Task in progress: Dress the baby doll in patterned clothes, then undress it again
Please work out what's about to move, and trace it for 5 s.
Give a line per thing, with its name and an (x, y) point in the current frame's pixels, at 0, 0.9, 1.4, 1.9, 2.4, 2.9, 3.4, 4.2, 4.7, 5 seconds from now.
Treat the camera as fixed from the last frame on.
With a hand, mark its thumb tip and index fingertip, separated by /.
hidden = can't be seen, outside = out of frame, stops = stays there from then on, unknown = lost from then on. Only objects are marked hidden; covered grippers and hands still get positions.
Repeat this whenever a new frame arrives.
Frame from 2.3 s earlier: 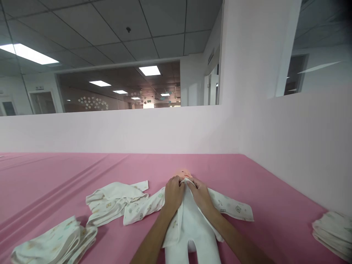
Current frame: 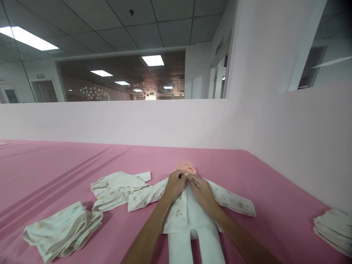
patterned baby shirt: (183, 199) (184, 200) (189, 195) (190, 191) (189, 190) (191, 186) (191, 187) (192, 189) (188, 189) (188, 188)
left hand: (185, 175)/(189, 177) (183, 175)/(184, 172) (181, 188)/(183, 187) (182, 187)/(188, 186) (183, 182)/(186, 184) (186, 186)/(191, 191) (187, 188)/(192, 192) (187, 187)/(189, 185) (179, 206)/(183, 208) (181, 198)/(185, 199)
right hand: (191, 180)/(184, 175) (192, 180)/(188, 179) (199, 191)/(198, 193) (198, 185)/(194, 183) (199, 184)/(195, 183) (196, 187)/(191, 184) (194, 193)/(188, 188) (196, 196)/(195, 187) (207, 210)/(209, 214) (209, 212)/(211, 220)

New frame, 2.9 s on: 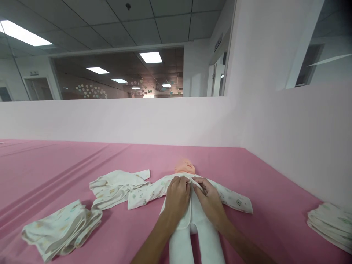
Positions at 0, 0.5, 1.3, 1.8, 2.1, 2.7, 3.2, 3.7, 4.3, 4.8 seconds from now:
left hand: (185, 183)/(190, 188) (186, 186)/(191, 189) (186, 184)/(188, 183) (178, 204)/(182, 205) (180, 195)/(184, 196) (181, 186)/(185, 185) (183, 194)/(190, 197) (186, 194)/(192, 195) (186, 197)/(193, 197) (187, 199)/(189, 204)
right hand: (195, 184)/(190, 181) (193, 190)/(187, 186) (195, 193)/(193, 184) (205, 206)/(207, 211) (208, 208)/(210, 216) (211, 194)/(209, 201) (204, 190)/(202, 196) (199, 191)/(193, 189) (198, 196)/(194, 191) (197, 200)/(189, 194)

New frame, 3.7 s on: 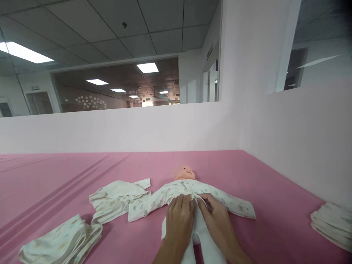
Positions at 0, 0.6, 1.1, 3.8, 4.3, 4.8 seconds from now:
patterned baby shirt: (191, 191) (190, 192) (190, 192) (213, 200) stops
patterned baby pants: (333, 224) (333, 224) (333, 224) (278, 247) (209, 212) (225, 244)
left hand: (187, 202)/(193, 203) (187, 205)/(194, 205) (188, 207)/(190, 213) unknown
right hand: (199, 198)/(193, 196) (198, 203)/(194, 198) (198, 208)/(190, 202) (288, 228)/(260, 218) (294, 195)/(272, 188) (241, 249)/(231, 252)

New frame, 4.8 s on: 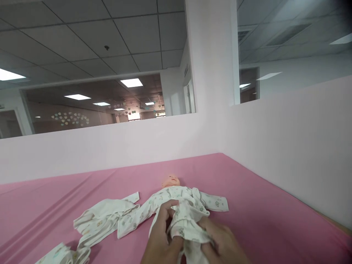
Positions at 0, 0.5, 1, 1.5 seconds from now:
patterned baby pants: (188, 226) (201, 190) (181, 223) (191, 237)
left hand: (177, 233)/(178, 205) (159, 159)/(159, 158) (191, 158)/(195, 160) (188, 188)/(182, 205)
right hand: (205, 231)/(199, 236) (230, 152)/(219, 149) (195, 175)/(196, 180) (189, 185)/(198, 196)

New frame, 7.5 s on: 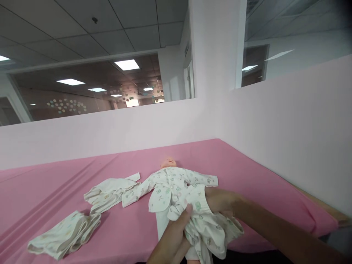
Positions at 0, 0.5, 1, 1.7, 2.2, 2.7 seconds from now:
baby doll: (172, 192) (172, 192) (172, 192) (172, 192) (170, 200) (167, 198)
patterned baby pants: (203, 221) (207, 228) (195, 234) (211, 223) (209, 233) (208, 245)
left hand: (192, 204)/(197, 195) (208, 230)/(204, 211) (187, 224)/(187, 226) (185, 216)/(186, 216) unknown

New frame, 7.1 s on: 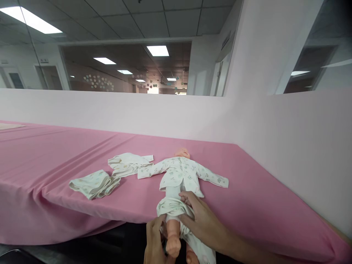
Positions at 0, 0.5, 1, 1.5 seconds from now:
patterned baby pants: (180, 214) (175, 210) (186, 221) (204, 225)
right hand: (185, 215)/(178, 197) (181, 223)/(171, 203) (197, 232)/(191, 211) (203, 201)/(206, 203)

